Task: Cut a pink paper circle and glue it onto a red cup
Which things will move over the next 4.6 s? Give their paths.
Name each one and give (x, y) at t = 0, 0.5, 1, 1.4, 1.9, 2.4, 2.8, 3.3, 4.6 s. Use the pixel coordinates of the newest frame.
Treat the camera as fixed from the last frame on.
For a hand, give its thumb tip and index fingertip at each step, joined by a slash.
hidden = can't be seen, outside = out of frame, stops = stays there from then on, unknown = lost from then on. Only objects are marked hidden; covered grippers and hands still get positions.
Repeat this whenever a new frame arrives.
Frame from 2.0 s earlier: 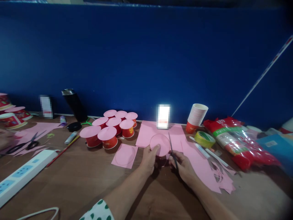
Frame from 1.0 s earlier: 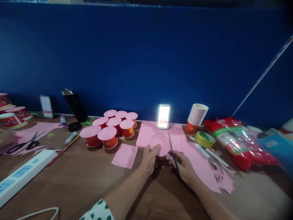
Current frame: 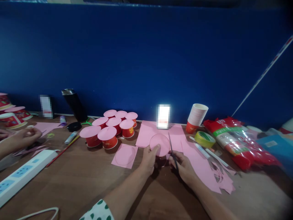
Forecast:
pink paper circle: (160, 145) (160, 145) (160, 145) (160, 145) (159, 145) (159, 146) (159, 146) (160, 146) (152, 144)
left hand: (161, 144)/(160, 146) (161, 144)/(160, 146) (160, 144)/(159, 146) (161, 143)/(160, 146) (161, 144)/(160, 144) (161, 144)/(159, 144) (161, 143)/(160, 144) (161, 144)/(159, 143) (149, 143)/(146, 135)

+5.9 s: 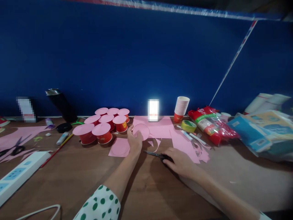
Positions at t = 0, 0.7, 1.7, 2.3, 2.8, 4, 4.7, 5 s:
pink paper circle: (141, 132) (163, 138) (185, 145) stops
red paper cup: hidden hidden hidden (182, 100) (169, 110) (140, 132) (145, 134) (148, 136)
thin pink paper offcut: (157, 144) (151, 137) (157, 142) (157, 142) (157, 143) hidden hidden hidden
left hand: (139, 131)/(134, 125) (153, 136)/(150, 130) (151, 136)/(152, 135) (151, 136)/(152, 135) (155, 137)/(149, 128) (147, 131)/(137, 126) (151, 133)/(143, 128) (151, 134)/(144, 128)
right hand: (165, 159)/(162, 155) (173, 137)/(172, 131) (184, 103)/(183, 98) (182, 99)/(185, 100) (178, 104)/(179, 110) (168, 144)/(164, 144) (168, 137)/(168, 138) (161, 143)/(159, 137)

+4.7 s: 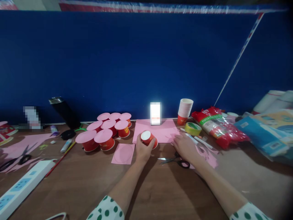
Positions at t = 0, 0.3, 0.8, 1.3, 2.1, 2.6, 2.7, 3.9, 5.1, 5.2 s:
red paper cup: (148, 139) (151, 141) (151, 143) (156, 143) (157, 143) (157, 142) (157, 142) (162, 147) stops
white pen: (204, 144) (204, 144) (204, 144) (204, 144) (204, 144) (199, 139) (198, 139) (180, 140) (175, 155) (177, 152)
left hand: (154, 139)/(145, 133) (154, 139)/(147, 133) (146, 136)/(148, 134) (153, 138)/(152, 131) (155, 140)/(156, 137) (155, 140)/(156, 137) (155, 140)/(156, 138) (170, 155)/(169, 142) (177, 158)/(177, 163) (178, 157)/(179, 164)
right hand: (173, 142)/(173, 143) (165, 148)/(162, 143) (164, 153)/(161, 143) (165, 152)/(161, 145) (167, 150)/(164, 142) (201, 138)/(200, 139) (202, 140)/(199, 139) (181, 136)/(180, 133) (186, 138)/(178, 144) (187, 137)/(178, 144)

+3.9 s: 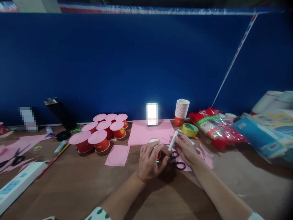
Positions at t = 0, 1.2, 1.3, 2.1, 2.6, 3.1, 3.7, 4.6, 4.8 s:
white pen: (173, 141) (167, 157) (169, 154) (166, 154) (168, 155) (166, 156) (165, 159) (166, 156) (168, 156)
left hand: (164, 157)/(162, 144) (169, 160)/(170, 166) (171, 159)/(172, 166) (167, 154)/(170, 156) (169, 155)/(172, 153) (170, 155)/(171, 159) (174, 157)/(170, 161) (171, 155)/(172, 162) (172, 153)/(172, 162)
right hand: (174, 137)/(175, 134) (180, 139)/(172, 145) (180, 139)/(171, 146) (167, 144)/(163, 151) (170, 144)/(166, 152) (166, 142)/(164, 150) (170, 141)/(162, 152) (167, 142)/(164, 150) (166, 143)/(164, 151)

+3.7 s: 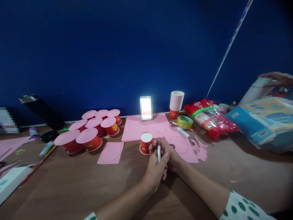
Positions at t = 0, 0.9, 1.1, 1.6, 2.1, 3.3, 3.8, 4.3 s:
red paper cup: (146, 143) (146, 143) (146, 143) (146, 143) (146, 143) (146, 143) (147, 143) (149, 135)
white pen: (159, 153) (161, 150) (162, 150) (171, 160) (166, 161) (163, 158) (161, 140) (166, 138)
left hand: (169, 151)/(165, 155) (165, 149)/(167, 156) (167, 147)/(167, 155) (175, 168)/(178, 175) (168, 168)/(171, 169) (156, 153)/(158, 148) (150, 149)/(140, 140) (145, 135)/(141, 132)
right hand: (164, 135)/(156, 146) (161, 136)/(159, 144) (161, 137)/(159, 145) (189, 127)/(192, 131) (188, 132)/(189, 128) (159, 159)/(155, 146) (157, 141)/(154, 135) (162, 138)/(159, 131)

